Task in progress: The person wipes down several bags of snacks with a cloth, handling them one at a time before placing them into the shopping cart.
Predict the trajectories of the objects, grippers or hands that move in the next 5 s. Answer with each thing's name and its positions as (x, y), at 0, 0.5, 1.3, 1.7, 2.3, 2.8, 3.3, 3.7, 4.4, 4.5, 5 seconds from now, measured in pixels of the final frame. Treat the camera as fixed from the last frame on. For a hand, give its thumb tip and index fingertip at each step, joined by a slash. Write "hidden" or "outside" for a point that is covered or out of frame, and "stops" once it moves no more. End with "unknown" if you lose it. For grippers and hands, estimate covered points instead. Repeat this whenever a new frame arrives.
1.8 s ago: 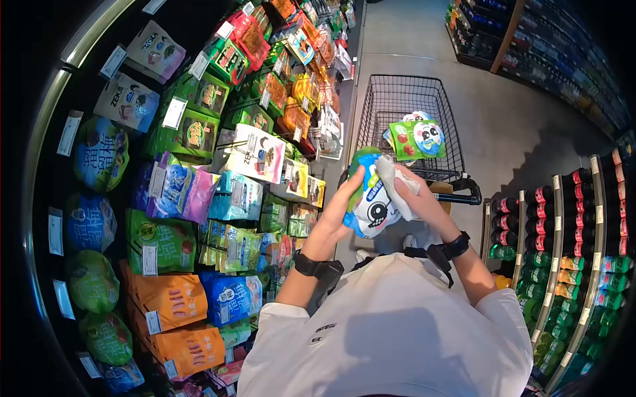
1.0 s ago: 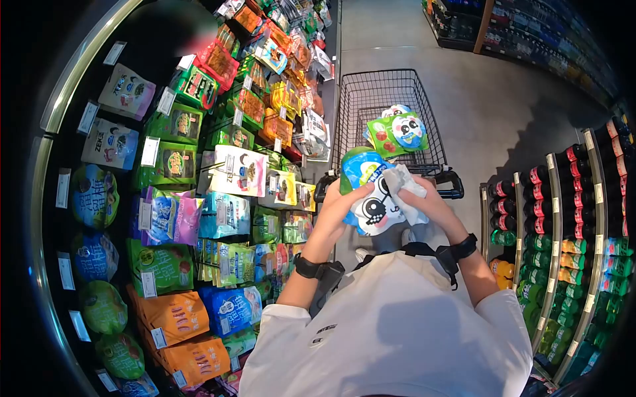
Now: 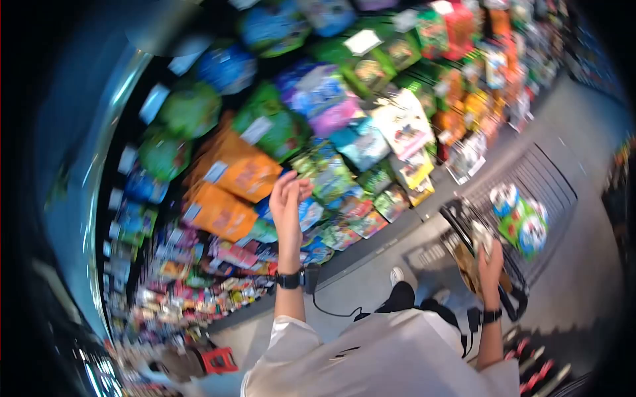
white wiping cloth: (482, 236) (480, 248) (478, 248) (501, 224) (466, 227) (477, 212) (442, 225) (426, 224) (442, 222) (428, 232) (460, 242)
light green round snack pouch: (191, 108) (191, 108) (189, 112) (251, 112) (449, 243) (450, 251) (441, 231) (439, 212) (445, 212) (448, 199) (446, 203)
left hand: (296, 183)/(295, 173) (193, 139)/(193, 138) (184, 118)/(177, 116) (248, 129)/(242, 113) (456, 251)/(471, 225) (460, 254)/(471, 238) (438, 202)/(457, 213) (427, 194)/(446, 201) (431, 195)/(451, 199) (426, 191)/(449, 194) (426, 189)/(448, 191)
right hand: (483, 244)/(487, 242) (481, 250)/(487, 249) (481, 251)/(486, 251) (507, 231)/(513, 221) (468, 229)/(480, 203) (478, 227)/(484, 207) (440, 233)/(451, 202) (432, 230)/(438, 201) (443, 229)/(459, 204) (427, 239)/(442, 209) (461, 237)/(461, 223)

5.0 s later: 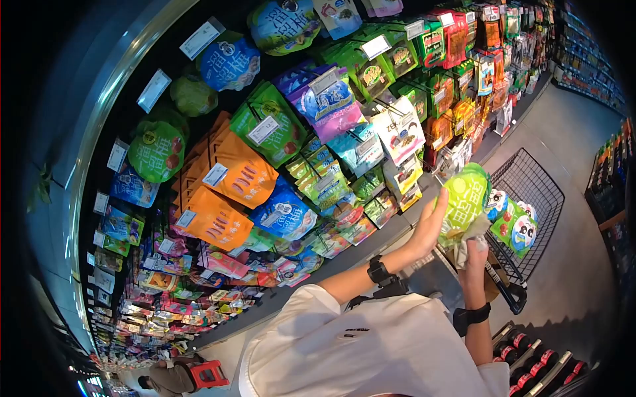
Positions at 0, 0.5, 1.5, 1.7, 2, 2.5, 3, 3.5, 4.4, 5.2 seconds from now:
white wiping cloth: (469, 241) (455, 251) (467, 216) (440, 230) (469, 208) (440, 224) (464, 220) (457, 237) (510, 235) (518, 232)
light green round snack pouch: (462, 203) (466, 218) (443, 245) (446, 215) (444, 233) (452, 206) (444, 205) (439, 209) (510, 228) (507, 239)
purple and pink snack bag: (330, 107) (330, 107) (330, 107) (330, 107) (330, 107) (330, 107) (330, 107) (330, 107) (330, 107) (396, 152)
left hand: (444, 191)/(461, 193) (471, 221)/(461, 203) (464, 211)/(468, 211) (446, 195)/(454, 198) (460, 215)/(463, 205) (436, 193)/(455, 200) (432, 187)/(451, 185) (439, 195)/(445, 193) (324, 130)/(304, 127) (391, 156)/(389, 149)
right hand: (471, 236)/(469, 224) (451, 252)/(453, 248) (457, 232)/(470, 205) (434, 238)/(445, 208) (459, 225)/(467, 203) (436, 236)/(445, 209) (450, 235)/(462, 215) (452, 244)/(452, 228) (506, 239)/(509, 233) (520, 237)/(519, 227)

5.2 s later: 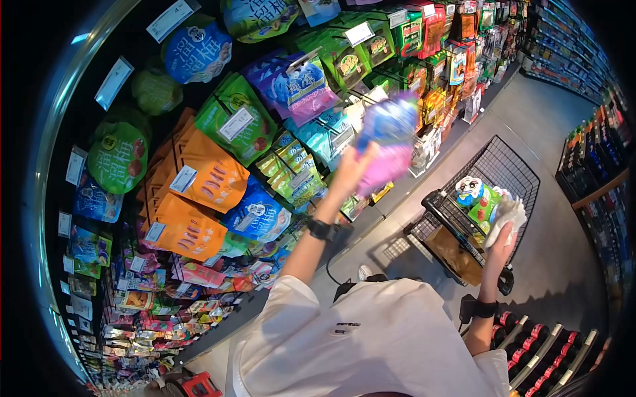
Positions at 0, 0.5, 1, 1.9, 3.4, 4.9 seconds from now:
white wiping cloth: (508, 218) (477, 214) (472, 211) (478, 211) (473, 227) (506, 222)
purple and pink snack bag: (386, 144) (456, 232) (469, 206) (483, 197) (449, 194) (477, 241)
left hand: (379, 147)/(375, 140) (457, 236)/(477, 198) (465, 239)/(478, 219) (468, 218)/(476, 204) (438, 176)/(447, 169) (483, 242)/(472, 245)
right hand: (511, 223)/(507, 213) (480, 213)/(495, 187) (476, 217)/(482, 191) (475, 218)/(492, 195) (469, 225)/(467, 221) (502, 232)/(506, 212)

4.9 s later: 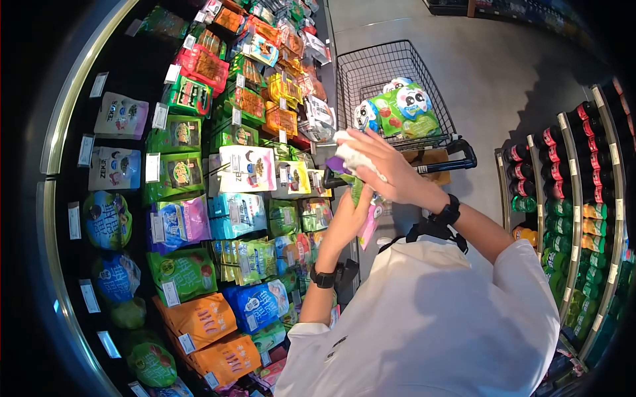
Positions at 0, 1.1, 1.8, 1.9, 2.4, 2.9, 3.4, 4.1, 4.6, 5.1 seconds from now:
white wiping cloth: (356, 157) (412, 158) (351, 123) (329, 145) (308, 169) (241, 188) (264, 140) (312, 106) (272, 170) (313, 138)
purple and pink snack bag: (360, 194) (362, 165) (374, 107) (354, 125) stops
purple and pink snack bag: (184, 222) (184, 222) (184, 222) (184, 222) (193, 221) (256, 157) (311, 125) (304, 130) (291, 121) (276, 138)
left hand: (368, 186)/(369, 193) (369, 152)/(362, 144) (207, 248)/(204, 246) (201, 245)/(196, 250) (199, 225)/(193, 223) (268, 191)/(244, 174) (310, 168)/(306, 145) (302, 134)/(291, 113) (260, 136)/(280, 128) (244, 142)/(259, 127)
right hand: (360, 170)/(346, 149) (409, 152)/(401, 157) (348, 127)/(352, 122) (329, 146)/(334, 142) (299, 165)/(304, 155) (247, 198)/(233, 177) (271, 153)/(260, 128) (316, 115)/(316, 84) (277, 168)/(266, 142) (309, 133)/(310, 134)

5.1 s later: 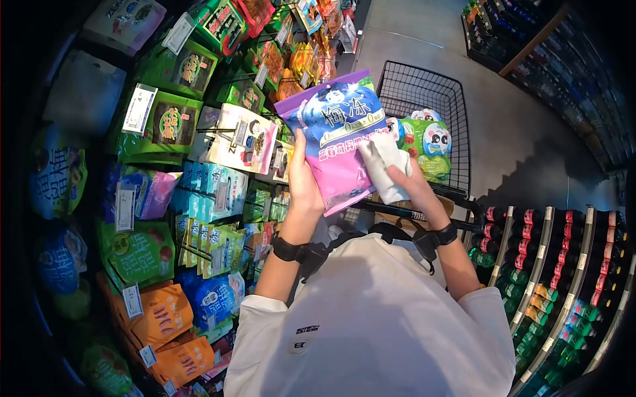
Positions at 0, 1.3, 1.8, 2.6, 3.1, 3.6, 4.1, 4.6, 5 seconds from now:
white wiping cloth: (386, 166) (414, 150) (355, 162) (408, 142) (417, 181) (439, 173) (422, 188) (452, 189) (440, 171)
purple and pink snack bag: (340, 142) (352, 165) (369, 159) (362, 158) (347, 149) (407, 158) (384, 144) (392, 163) (387, 179)
left hand: (300, 130)/(327, 119) (335, 144)/(348, 137) (379, 184)/(371, 150) (367, 166)/(365, 142) (350, 156)/(347, 132) (377, 168)/(369, 154) (403, 152)/(406, 150) (414, 151)/(417, 155) (395, 190)/(381, 177)
right hand: (390, 162)/(378, 156) (410, 163)/(409, 147) (370, 196)/(357, 161) (405, 157)/(400, 137) (403, 182)/(392, 167) (421, 170)/(420, 166) (413, 200)/(412, 181) (440, 188)/(428, 176) (426, 173)/(421, 168)

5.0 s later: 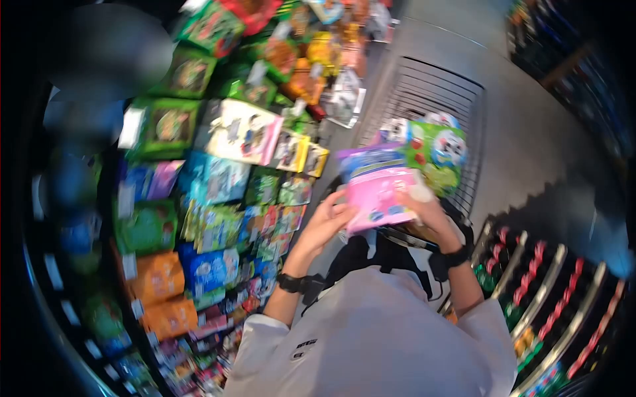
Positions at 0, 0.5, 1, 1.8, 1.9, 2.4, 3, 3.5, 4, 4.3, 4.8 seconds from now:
white wiping cloth: (420, 194) (378, 200) (321, 260) (307, 291) (308, 291) (307, 296) (307, 294) (265, 312) (249, 337) (291, 296) (272, 320)
purple and pink snack bag: (378, 187) (424, 166) stops
orange snack pouch: (154, 277) (154, 277) (154, 277) (154, 275) (155, 274) (156, 275) (198, 298) (254, 338) (267, 337) (261, 341) (246, 323)
left hand: (355, 209)/(351, 191) (229, 243)/(231, 234) (171, 310)/(167, 310) (176, 291)/(171, 293) (177, 290)/(173, 291) (168, 288)/(165, 280) (205, 312)/(196, 298) (263, 338)/(249, 315) (275, 335)/(266, 320) (268, 336)/(254, 321) (232, 322)/(249, 309)
right hand: (401, 194)/(400, 186) (369, 204)/(372, 190) (314, 267)/(321, 248) (303, 296)/(308, 283) (303, 297)/(309, 284) (303, 306)/(309, 290) (303, 304)/(310, 286) (267, 330)/(268, 299) (256, 350)/(248, 329) (291, 307)/(289, 284) (273, 329)/(271, 310)

